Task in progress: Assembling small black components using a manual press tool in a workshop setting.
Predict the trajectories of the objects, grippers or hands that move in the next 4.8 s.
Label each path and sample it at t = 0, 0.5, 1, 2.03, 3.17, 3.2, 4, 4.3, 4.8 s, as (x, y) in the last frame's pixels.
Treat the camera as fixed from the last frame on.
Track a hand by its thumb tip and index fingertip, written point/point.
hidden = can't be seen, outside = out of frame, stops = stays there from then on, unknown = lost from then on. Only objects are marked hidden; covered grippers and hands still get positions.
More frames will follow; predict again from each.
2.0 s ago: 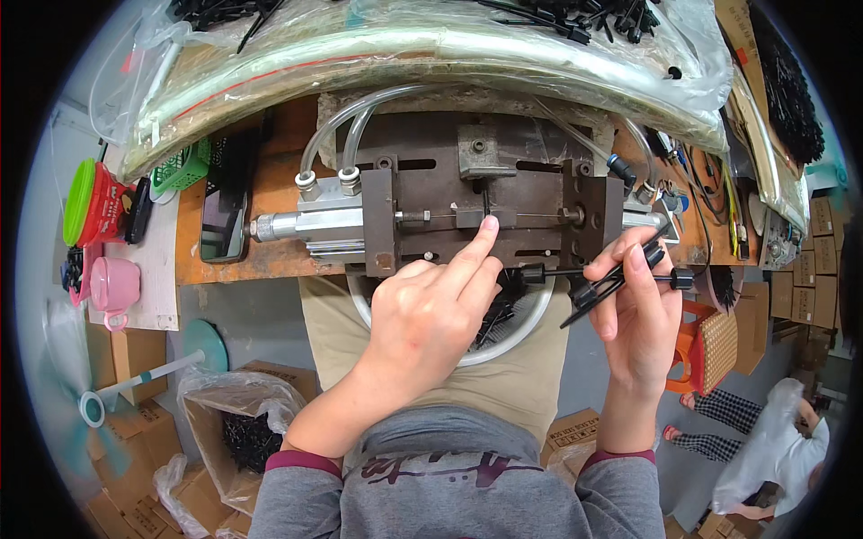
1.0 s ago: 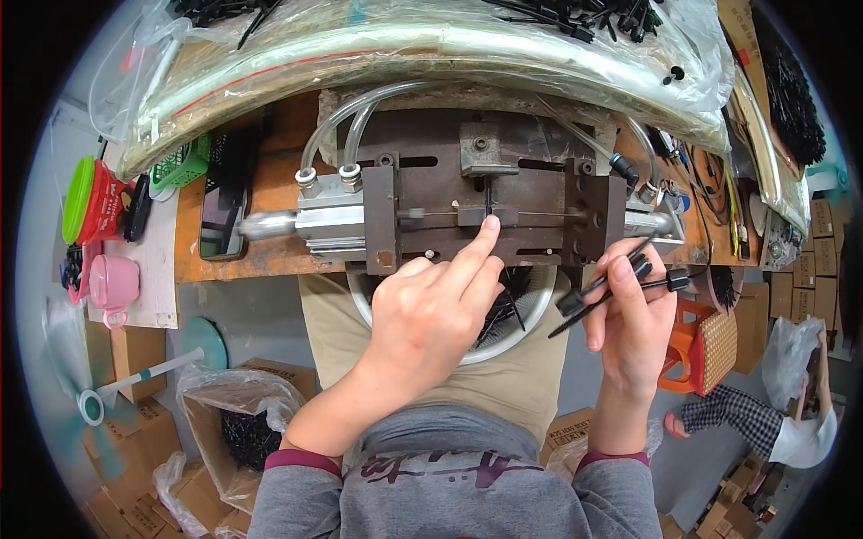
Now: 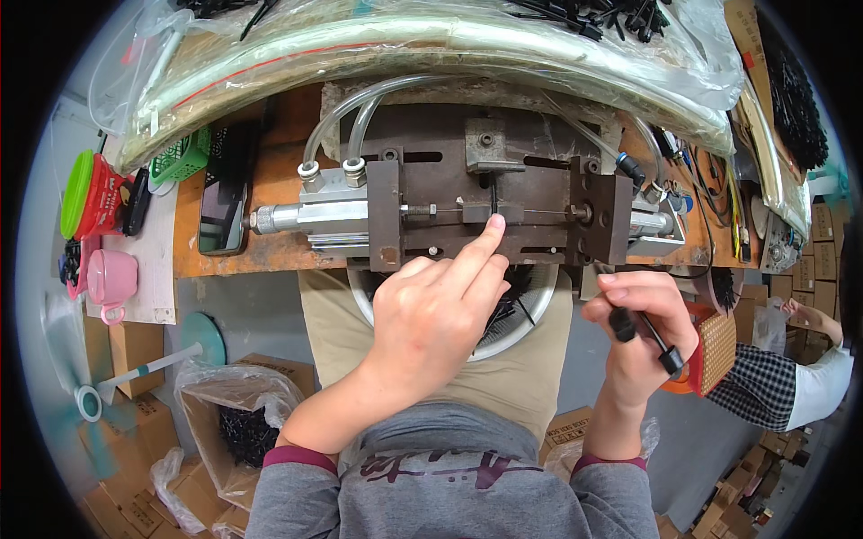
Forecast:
bunch of black plastic stems: (642, 327) (611, 337) (582, 287) (483, 201) hidden hidden hidden hidden hidden
bunch of black plastic stems: hidden hidden hidden hidden outside outside (480, 365) (482, 361) (418, 384)
black plastic stem with cap: hidden (503, 236) (492, 202) hidden hidden hidden hidden hidden hidden
left hand: (498, 296)/(495, 267) (498, 316)/(504, 282) (491, 292)/(494, 261) outside outside outside (537, 304)/(551, 250) (500, 353)/(541, 317) (441, 319)/(467, 278)
right hand: (588, 301)/(610, 290) (540, 335)/(592, 267) (550, 317)/(588, 282) (498, 287)/(499, 275) (784, 465)/(777, 455) unknown

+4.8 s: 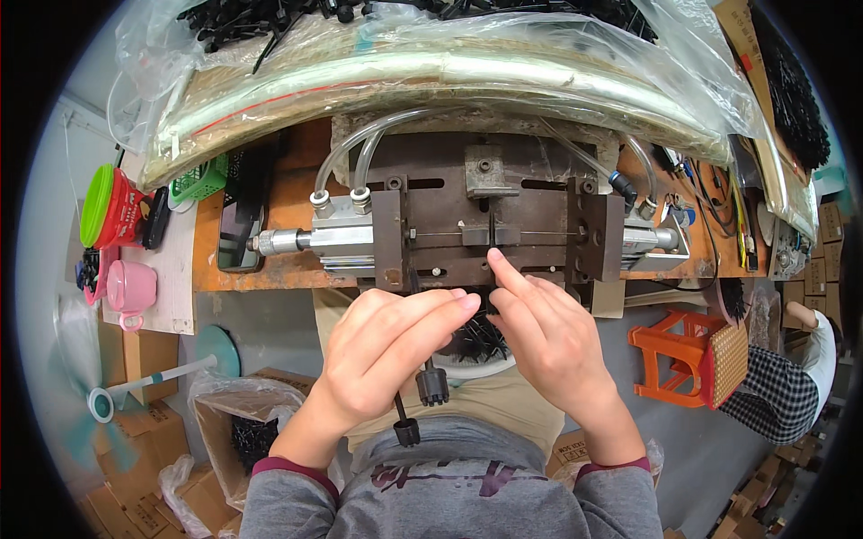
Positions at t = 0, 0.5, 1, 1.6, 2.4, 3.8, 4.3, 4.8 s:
bunch of black plastic stems: (418, 393) (435, 375) (402, 413) (331, 349) (377, 392) (490, 222) stops
bunch of black plastic stems: hidden hidden hidden hidden hidden (540, 34) (552, 32) outside
black plastic stem with cap: hidden hidden (511, 266) (494, 228) hidden hidden hidden hidden
left hand: (441, 334)/(462, 296) (439, 321)/(462, 277) (423, 320)/(454, 269) (423, 377)/(407, 236) (437, 345)/(424, 315) (492, 308)/(494, 283) stops
right hand: (503, 318)/(506, 295) (489, 329)/(492, 292) (506, 319)/(514, 294) (495, 315)/(500, 285) (594, 37)/(558, 1) (564, 39)/(550, 22) (569, 36)/(553, 12) outside

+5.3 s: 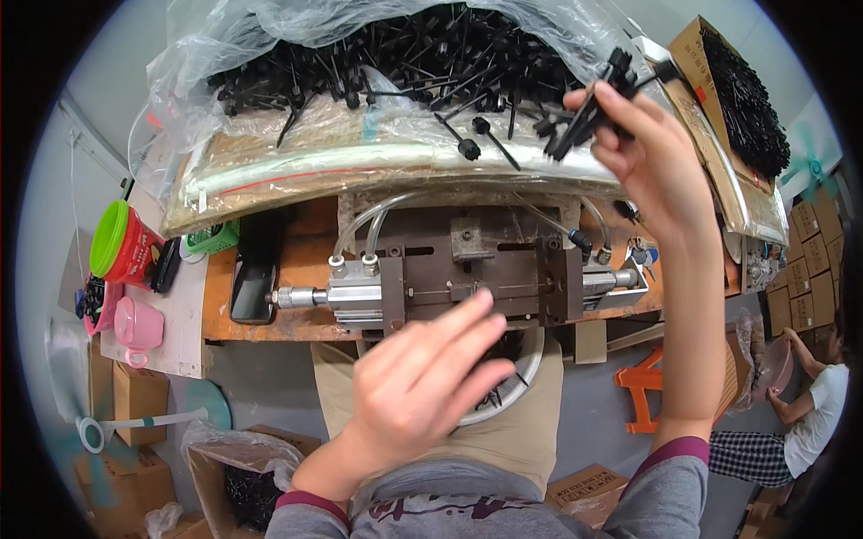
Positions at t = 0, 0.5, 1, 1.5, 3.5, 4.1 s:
bunch of black plastic stems: (600, 105) (565, 302) (590, 319) (551, 345) (526, 346) (578, 331)
black plastic stem with cap: hidden (495, 324) (476, 284) (478, 299) hidden hidden
black plastic stem with cap: hidden hidden hidden hidden (506, 345) (472, 286)
left hand: (499, 371)/(493, 320) (477, 395)/(491, 365) (473, 353)/(480, 331) (501, 398)/(502, 358) (499, 402)/(497, 361) (476, 354)/(477, 335)
right hand: (603, 85)/(587, 99) (563, 290)/(548, 291) (602, 309)/(587, 306) (572, 324)/(551, 325) (513, 353)/(527, 327) (569, 335)/(566, 318)

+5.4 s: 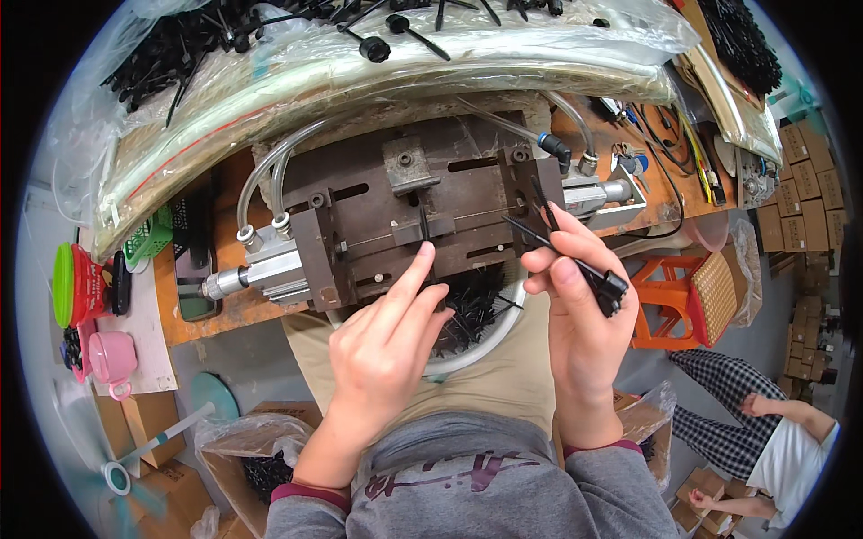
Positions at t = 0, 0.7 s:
bunch of black plastic stems: (573, 263) (513, 291)
left hand: (438, 315)/(432, 293) (468, 322)/(462, 283)
right hand: (563, 266)/(551, 230) (505, 297)/(500, 253)

